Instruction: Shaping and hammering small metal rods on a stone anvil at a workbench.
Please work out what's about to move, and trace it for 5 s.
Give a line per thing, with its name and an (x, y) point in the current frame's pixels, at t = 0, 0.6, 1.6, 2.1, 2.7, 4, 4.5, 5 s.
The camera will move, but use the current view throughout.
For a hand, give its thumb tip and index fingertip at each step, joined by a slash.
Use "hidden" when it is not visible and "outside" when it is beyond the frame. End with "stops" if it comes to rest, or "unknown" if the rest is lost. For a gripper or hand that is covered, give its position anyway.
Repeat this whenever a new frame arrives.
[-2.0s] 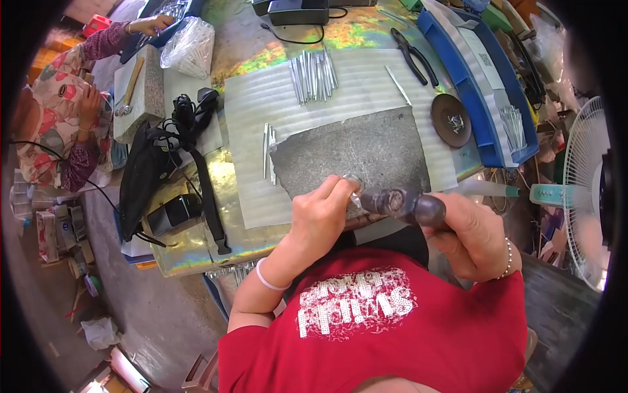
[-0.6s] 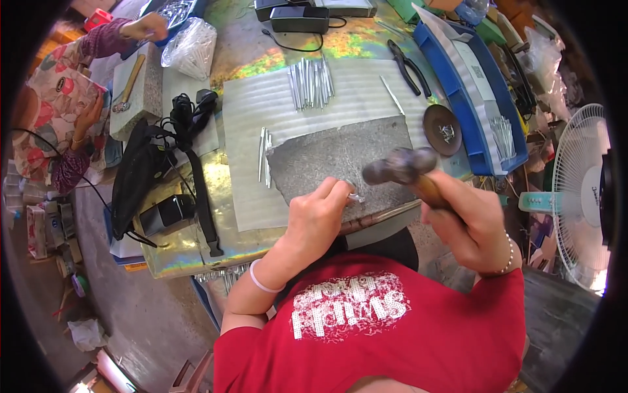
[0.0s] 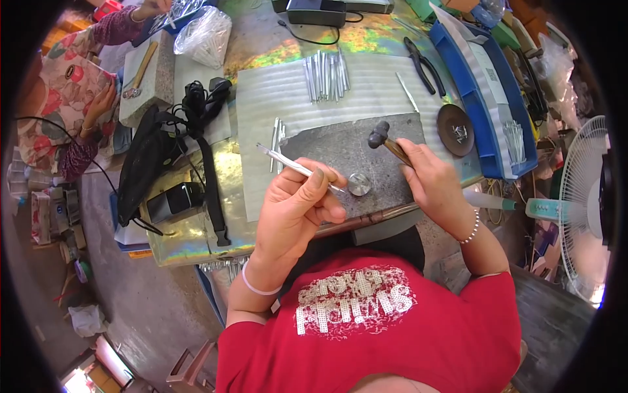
pointed silver metal rod: (297, 167) (306, 173) (355, 198) (360, 201) (359, 218) (389, 241) (391, 229) (377, 211)
silver metal rod with screw tip: (407, 92) (407, 92) (365, 201) (367, 196) (361, 215) (393, 241) (396, 229) (383, 210)
left hand: (313, 171)/(325, 176) (328, 186)/(326, 165) (354, 207)/(354, 195) (359, 218)/(354, 209) (365, 220)/(356, 218) (408, 230)/(388, 229) (412, 220)/(393, 218) (398, 199)/(376, 205)
right hand: (408, 171)/(404, 142) (409, 88)/(413, 79) (368, 193)/(366, 185) (360, 208)/(363, 196) (362, 186)/(372, 194) (406, 194)/(408, 205) (413, 184)/(412, 195) (395, 162)/(400, 177)

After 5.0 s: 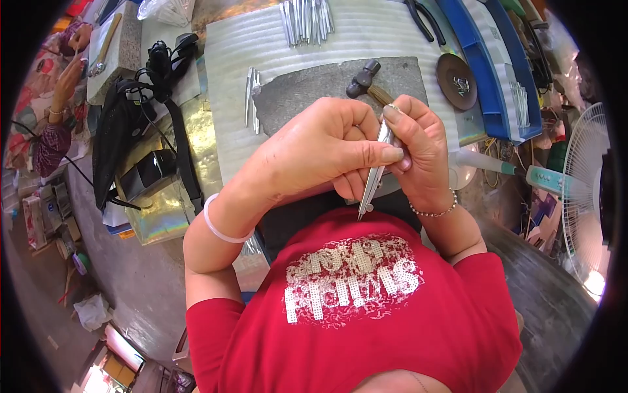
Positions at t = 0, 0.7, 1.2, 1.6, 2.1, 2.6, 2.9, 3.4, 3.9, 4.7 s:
ball-peen hammer with wooden handle: (376, 91) (376, 91) (376, 91) (376, 91) (382, 98) (396, 113) (397, 120) (366, 121) (529, 220) (386, 96)
pointed silver metal rod: (373, 167) (329, 180) (328, 158) (291, 165) (287, 137) (305, 129) (308, 128) (355, 151) (356, 145) (322, 149)
silver metal rod with screw tip: (380, 167) (343, 180) (358, 153) (406, 39) (398, 31) stops
left hand: (400, 153)/(372, 160) (323, 160)/(329, 160) (338, 165)/(329, 151) (310, 158)/(300, 150) (326, 146)/(329, 137) (330, 136)/(332, 136) (331, 136)/(334, 135) (358, 161)/(354, 140) (347, 144)/(350, 140) (328, 142)/(335, 142)
right hand: (394, 108)/(400, 127) (319, 119)/(332, 131) (343, 88)/(344, 106) (390, 6)/(397, 11) (406, 132)/(404, 96) (412, 141)/(410, 116) (407, 151)/(408, 124) (381, 167)/(376, 136) (460, 221)/(460, 163) (367, 179)/(366, 141)

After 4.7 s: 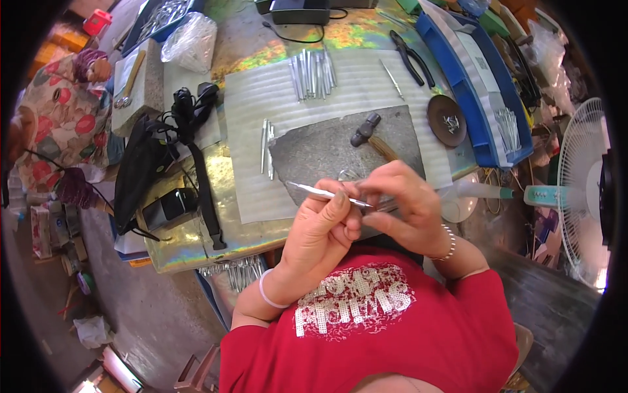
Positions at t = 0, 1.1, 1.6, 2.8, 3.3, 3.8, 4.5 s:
ball-peen hammer with wooden handle: (378, 143) (378, 143) (378, 143) (378, 143) (378, 141) (411, 146) (470, 118)
pointed silver metal rod: (329, 195) (346, 234) (346, 229) (311, 73) hidden hidden hidden
pointed silver metal rod: hidden hidden hidden hidden hidden (250, 138) (294, 193)
left hand: (334, 189)/(339, 188) (348, 239)/(343, 231) (348, 232)/(343, 224) (323, 54)/(315, 54) (263, 112)/(259, 102) (247, 149)/(244, 130) (300, 195)/(296, 184)
right hand: (365, 217)/(363, 187) (341, 214)/(337, 209) (337, 206)/(334, 203) (405, 190)/(406, 181) (399, 177)/(395, 145) (413, 170)/(414, 148) (461, 128)/(460, 125)

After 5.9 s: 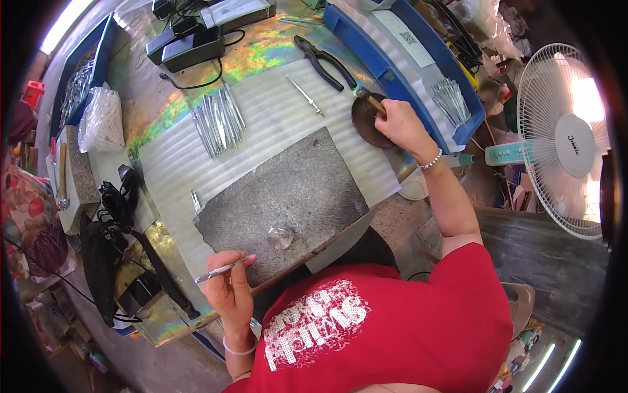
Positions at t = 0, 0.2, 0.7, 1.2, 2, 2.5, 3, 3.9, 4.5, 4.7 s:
ball-peen hammer with wooden handle: (374, 103) (370, 102) (394, 104) (297, 221) (291, 219) (290, 213) (273, 222) (305, 192) stops
pointed silver metal rod: (222, 270) (223, 269) (213, 267) (241, 253) (234, 266) (232, 270) (218, 268) (232, 250) (245, 248) (244, 245)
tiny metal pin: hidden hidden hidden (296, 262) (285, 265) (279, 275) (264, 263) (273, 241) hidden hidden
left hand: (237, 262)/(238, 255) (237, 262)/(239, 256) (235, 273)/(233, 260) (259, 262)/(270, 251) (270, 270)/(269, 260) (251, 274)/(251, 267) (249, 265)/(246, 261) (263, 243)/(263, 238) (268, 236)/(270, 236) (267, 236)/(270, 235)
right hand: (381, 116)/(386, 115) (379, 115)/(384, 112) (382, 131)/(387, 130) (307, 263)/(301, 249) (297, 268)/(292, 252) (294, 263)/(286, 234) (289, 242)/(269, 215) (310, 216)/(301, 199) (311, 218)/(307, 208) (313, 219)/(305, 205)

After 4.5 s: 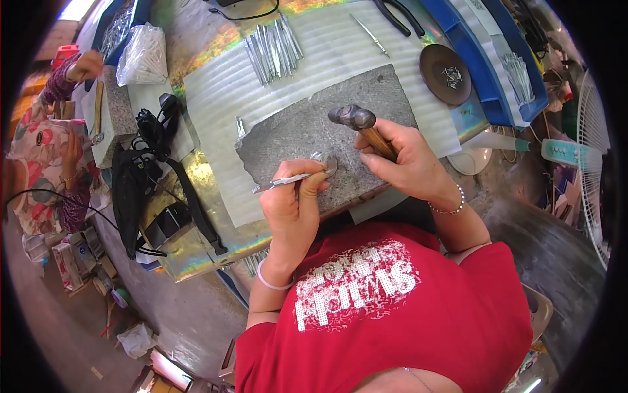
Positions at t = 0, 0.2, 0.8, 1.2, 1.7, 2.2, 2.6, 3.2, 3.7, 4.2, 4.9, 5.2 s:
ball-peen hammer with wooden handle: (368, 133) (368, 131) (319, 215) (379, 199) (377, 212) (467, 215) (411, 166) (353, 135) stops
silver metal rod with screw tip: (369, 34) (369, 34) (369, 34) (369, 34) (369, 34) (369, 34) (369, 34) (369, 34) (366, 11) (327, 216) (327, 210) (330, 215)
pointed silver metal rod: (289, 180) (289, 176) (320, 175) (341, 174) (339, 172) (337, 170) (274, 166) (246, 179) (269, 185) (311, 192) (330, 202) (333, 206)
left hand: (317, 170)/(319, 170) (316, 169)/(319, 169) (337, 185)/(341, 170) (329, 174)/(331, 169) (332, 169)/(332, 169) (332, 168)/(329, 167) (319, 174)/(322, 176) (284, 191)/(280, 169) (290, 195)/(291, 176) (313, 205)/(312, 183) (326, 227)/(322, 212) (330, 230)/(324, 216)
right hand: (368, 157)/(364, 146) (368, 159)/(362, 144) (345, 222)/(336, 206) (416, 231)/(400, 190) (421, 235)/(404, 201) (461, 250)/(453, 195) (436, 197)/(429, 151) (388, 86)/(385, 66) (379, 17)/(379, 11) (334, 202)/(332, 192) (322, 222)/(324, 207) (327, 224)/(327, 213)

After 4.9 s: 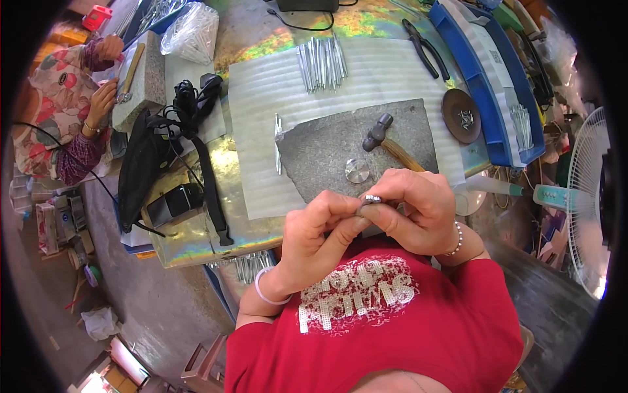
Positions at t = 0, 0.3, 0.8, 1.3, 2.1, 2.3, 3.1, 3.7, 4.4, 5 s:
ball-peen hammer with wooden handle: (392, 147) (392, 147) (392, 147) (392, 147) (392, 147) (392, 147) (400, 145) (405, 154) (405, 181) (419, 203)
silver metal rod with screw tip: (376, 199) (379, 203) (367, 229) (367, 225) (426, 146) (428, 81) (409, 73) stops
pointed silver metal rod: (367, 199) (369, 204) (362, 227) (362, 223) (334, 192) (311, 186) (317, 167) (327, 173) (368, 194) (369, 183)
left hand: (360, 221)/(359, 207) (363, 225)/(360, 211) (367, 227)/(356, 226) (371, 208)/(365, 208) (344, 202)/(331, 184) (329, 189)/(316, 178) (345, 174)/(344, 167) (347, 174)/(348, 173) (360, 186)/(361, 180) (360, 181)/(365, 179)
right hand: (365, 212)/(371, 198) (370, 214)/(374, 202) (364, 197)/(380, 201) (367, 175)/(373, 184) (435, 92)/(431, 107) (417, 46)/(422, 52) (411, 177)/(416, 145) (414, 181)/(413, 158) (417, 211)/(418, 176) (440, 235)/(435, 194)

